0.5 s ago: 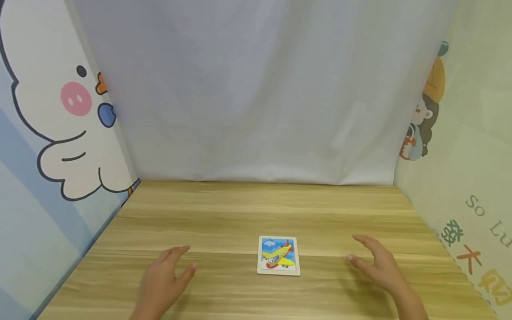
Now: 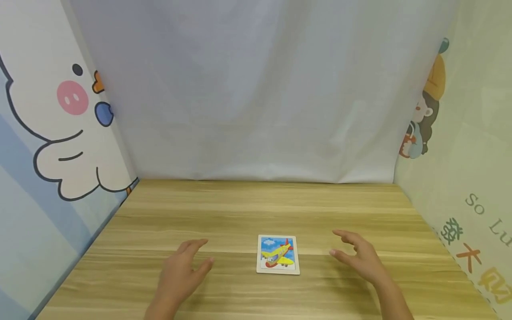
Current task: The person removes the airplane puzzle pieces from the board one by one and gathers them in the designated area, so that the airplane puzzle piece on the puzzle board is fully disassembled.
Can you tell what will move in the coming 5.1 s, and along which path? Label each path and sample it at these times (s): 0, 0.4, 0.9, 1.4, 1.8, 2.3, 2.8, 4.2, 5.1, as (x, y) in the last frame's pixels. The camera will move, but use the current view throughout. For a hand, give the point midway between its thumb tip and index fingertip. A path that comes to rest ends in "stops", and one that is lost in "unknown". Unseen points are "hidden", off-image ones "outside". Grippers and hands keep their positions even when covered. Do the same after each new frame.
blue corner puzzle piece with cloud: (267, 242) (267, 242) (267, 242) (267, 242) (267, 242) (267, 242) (266, 241) (268, 241) (277, 235)
left hand: (212, 244) (231, 242) (250, 244) (263, 248) (270, 257) (276, 263) (277, 270) stops
right hand: (324, 236) (310, 234) (297, 235) (288, 231) (279, 231) (269, 230) (262, 235) (263, 235) (275, 227)

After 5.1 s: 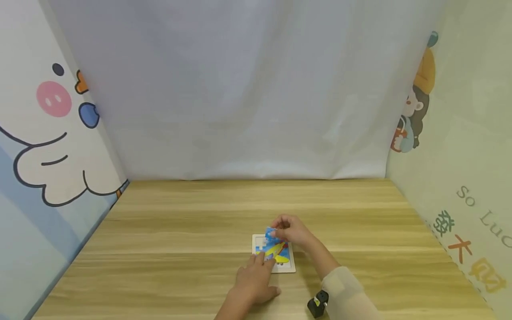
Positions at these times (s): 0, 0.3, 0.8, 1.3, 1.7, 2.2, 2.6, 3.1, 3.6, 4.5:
blue corner puzzle piece with cloud: (271, 234) (281, 231) (293, 227) (299, 224) stops
right hand: (268, 226) (277, 224) (288, 220) (294, 217) (292, 217) (292, 216) (288, 216) (280, 221) (270, 229) (269, 238)

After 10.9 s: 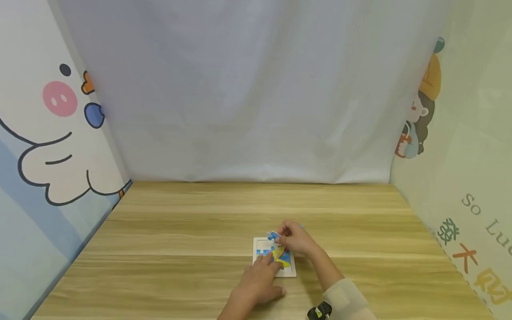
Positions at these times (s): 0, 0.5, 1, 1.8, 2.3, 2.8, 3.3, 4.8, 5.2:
blue sky edge puzzle piece: (274, 236) (287, 234) (301, 233) (314, 230) (316, 229) (314, 228) (314, 228) hidden (318, 229)
right hand: (274, 233) (286, 230) (299, 228) (311, 223) (313, 224) (311, 223) (310, 224) (293, 227) (286, 229)

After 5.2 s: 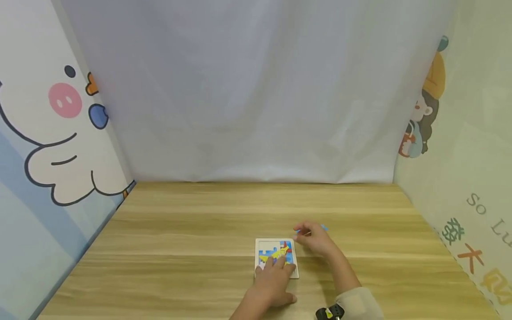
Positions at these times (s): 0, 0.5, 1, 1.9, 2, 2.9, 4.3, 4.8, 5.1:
puzzle piece with red airplane tail: (286, 246) (286, 245) (286, 246) (288, 238) (288, 238) (303, 241) (331, 235) (338, 230) (339, 228)
left hand: (291, 275) (290, 274) (290, 274) (290, 275) (290, 274) (285, 276) (267, 284) stops
right hand: (289, 229) (281, 241) (281, 242) (282, 233) (282, 233) (295, 235) (322, 228) (330, 222) (331, 221)

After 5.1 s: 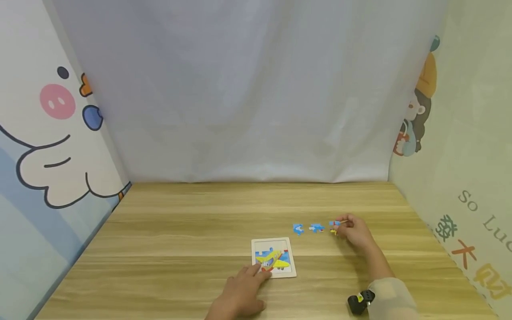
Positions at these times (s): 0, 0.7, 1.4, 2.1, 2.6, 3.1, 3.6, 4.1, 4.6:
right hand: (328, 220) (327, 219) (334, 217) (326, 219) (309, 223) (286, 229) (271, 235) (262, 243) (261, 252)

